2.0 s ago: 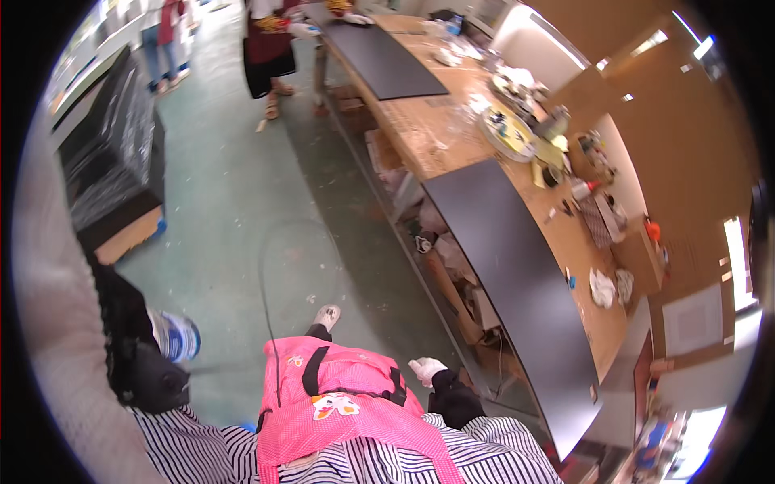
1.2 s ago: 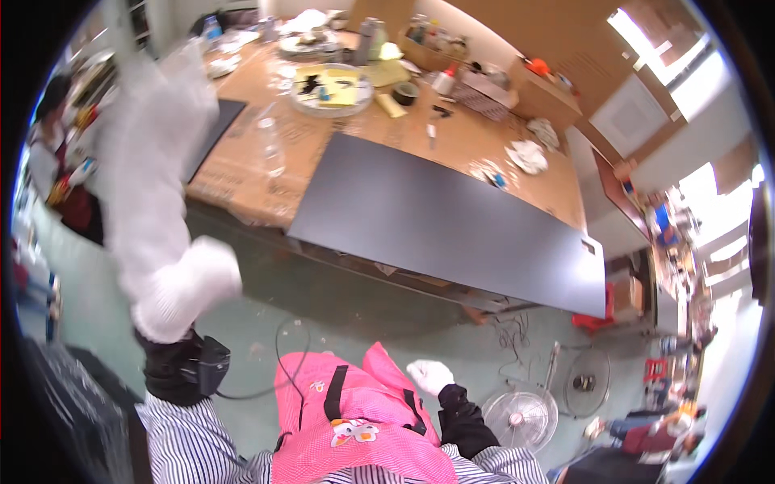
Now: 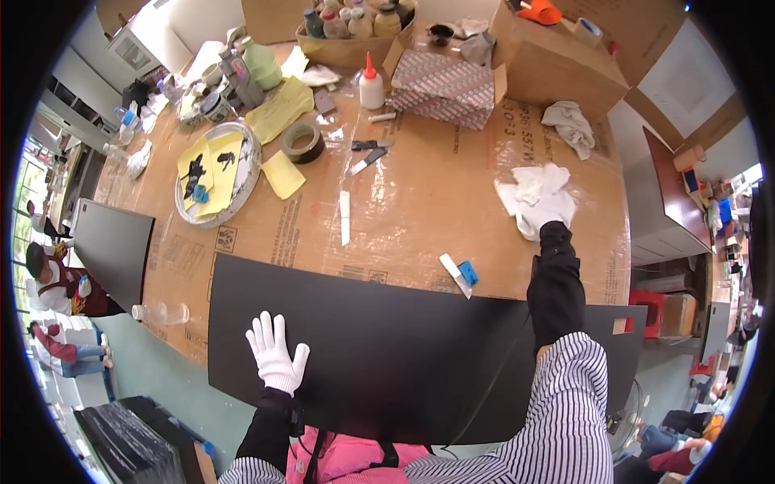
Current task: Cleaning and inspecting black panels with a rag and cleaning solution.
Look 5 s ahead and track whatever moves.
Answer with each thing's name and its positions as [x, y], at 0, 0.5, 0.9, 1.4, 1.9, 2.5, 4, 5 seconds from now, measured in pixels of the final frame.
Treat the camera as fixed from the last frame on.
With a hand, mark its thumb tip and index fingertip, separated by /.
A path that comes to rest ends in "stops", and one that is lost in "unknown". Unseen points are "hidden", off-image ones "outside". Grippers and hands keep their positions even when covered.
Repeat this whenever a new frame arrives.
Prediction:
crumpled white rag: [530, 194] [617, 282] [554, 347] [374, 405] [356, 406] [480, 428] [315, 412] [415, 412]
left hand: [304, 347]/[279, 316] [301, 339]/[278, 309] [305, 335]/[283, 305] [257, 305]/[247, 279] [246, 298]/[238, 272] unknown
right hand: [530, 200]/[558, 171] [634, 266]/[634, 248] [547, 337]/[560, 330] [371, 405]/[373, 407] [366, 406]/[369, 409] [476, 423]/[478, 426] [312, 412]/[316, 404] [403, 417]/[408, 407]

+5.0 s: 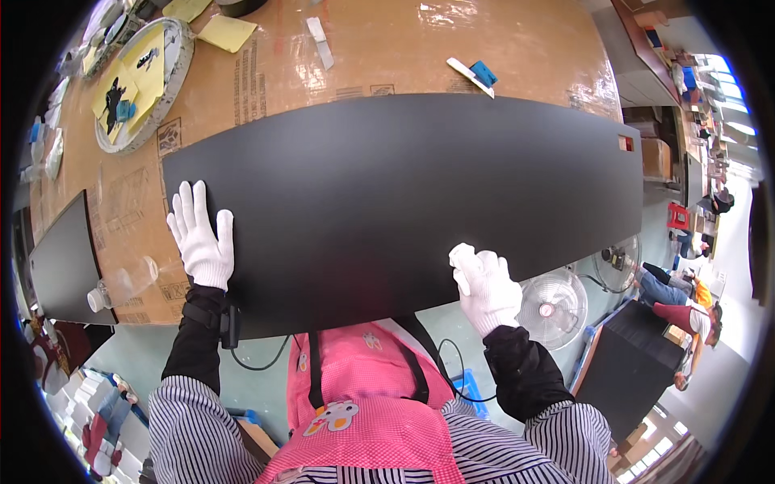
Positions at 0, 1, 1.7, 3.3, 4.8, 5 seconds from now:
crumpled white rag: [465, 259] [565, 178] stops
scraper blade with black taped grip: outside outside outside [466, 237] stops
right hand: [458, 267]/[460, 253] [470, 67]/[478, 78] outside [465, 245]/[466, 232] stops

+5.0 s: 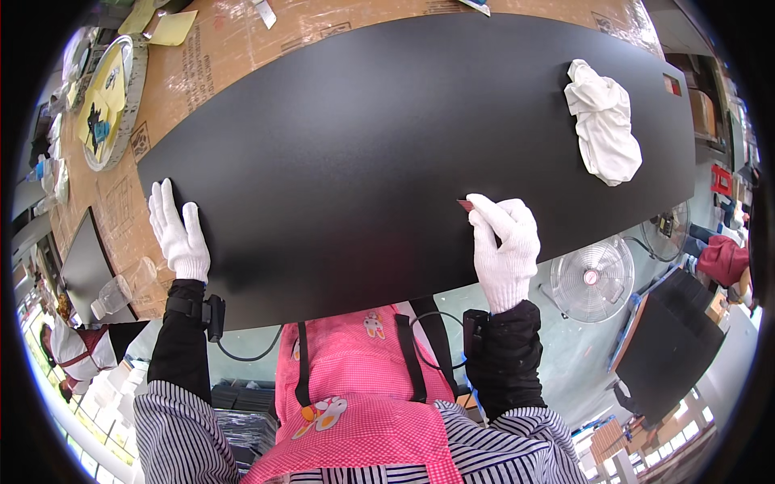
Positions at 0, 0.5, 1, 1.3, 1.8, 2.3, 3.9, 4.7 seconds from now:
scraper blade with black taped grip: [466, 206] [481, 200] [465, 212] [399, 214] [459, 234] [518, 255] [474, 254] [358, 321]
right hand: [476, 214]/[475, 198] [489, 207]/[488, 192] [478, 185]/[467, 180] [421, 196]/[418, 192] [428, 258]/[422, 252] [532, 225]/[524, 216] [496, 251]/[495, 237] [399, 269]/[388, 268]

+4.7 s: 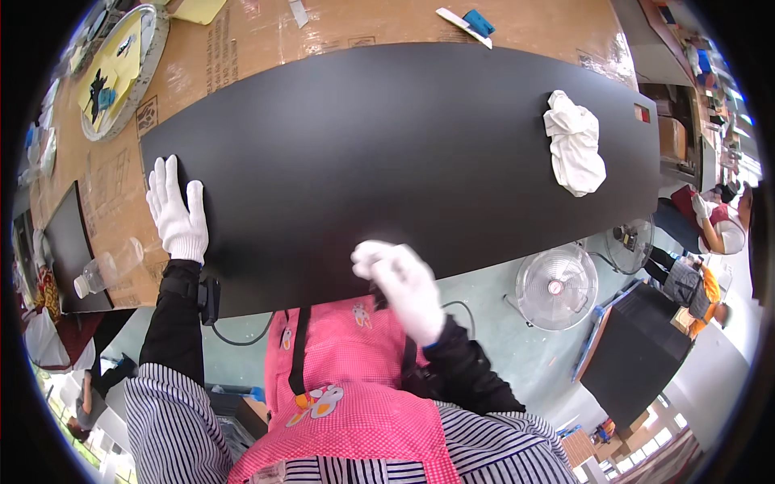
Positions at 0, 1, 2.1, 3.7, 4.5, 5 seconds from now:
crumpled white rag: [574, 144] [574, 144] [574, 144] [309, 125] [192, 235] [234, 236]
scraper blade with black taped grip: [378, 290] [359, 94] hidden outside stops
right hand: [395, 258]/[385, 257] [374, 46]/[362, 36] [403, 160]/[385, 146] [289, 132]/[301, 130] [199, 244]/[188, 227] [248, 250]/[240, 227]

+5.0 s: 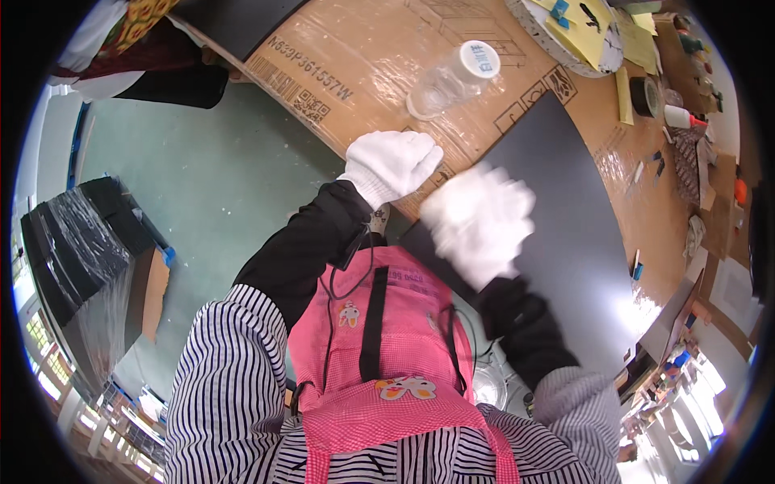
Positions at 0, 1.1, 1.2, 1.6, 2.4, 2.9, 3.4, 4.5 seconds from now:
crumpled white rag: [466, 208] [468, 270] [472, 274] [470, 270] [486, 233] [480, 259] [479, 238] [410, 238]
right hand: [469, 233]/[483, 214] [475, 287]/[474, 249] [478, 288]/[476, 251] [478, 287]/[477, 250] [486, 251]/[491, 229] [479, 255]/[491, 244] [480, 233]/[493, 228] [421, 249]/[424, 245]

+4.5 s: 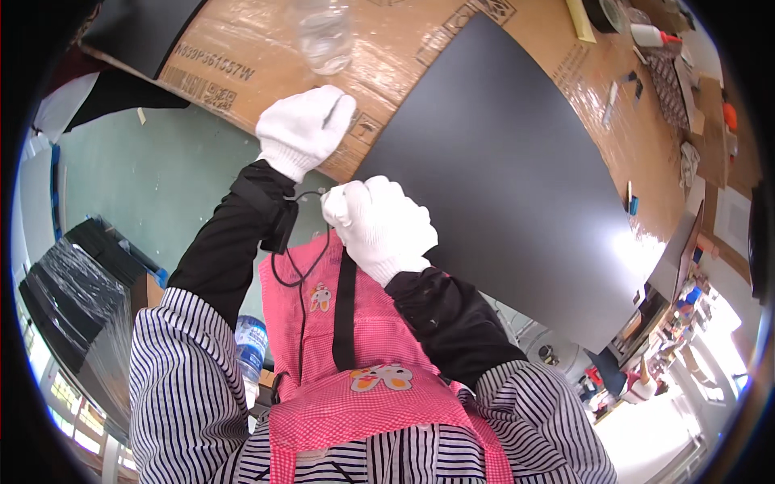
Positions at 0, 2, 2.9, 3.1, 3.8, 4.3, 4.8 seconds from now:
crumpled white rag: [344, 206] [316, 191] [245, 148] [243, 150] [239, 158] stops
scraper blade with white grip: [628, 196] hidden [487, 203] [445, 205] [459, 182] [433, 207] [431, 206]
left hand: [343, 102]/[334, 108] [337, 175]/[338, 151] [304, 88]/[283, 73] [308, 89]/[289, 74] [310, 89]/[295, 75] [314, 96]/[293, 77] [312, 96]/[287, 75]
right hand: [358, 214]/[361, 210] [626, 150]/[607, 144] [503, 207]/[481, 206] [456, 217]/[458, 208] [461, 194]/[463, 190] [446, 211]/[441, 200] [444, 214]/[437, 203]

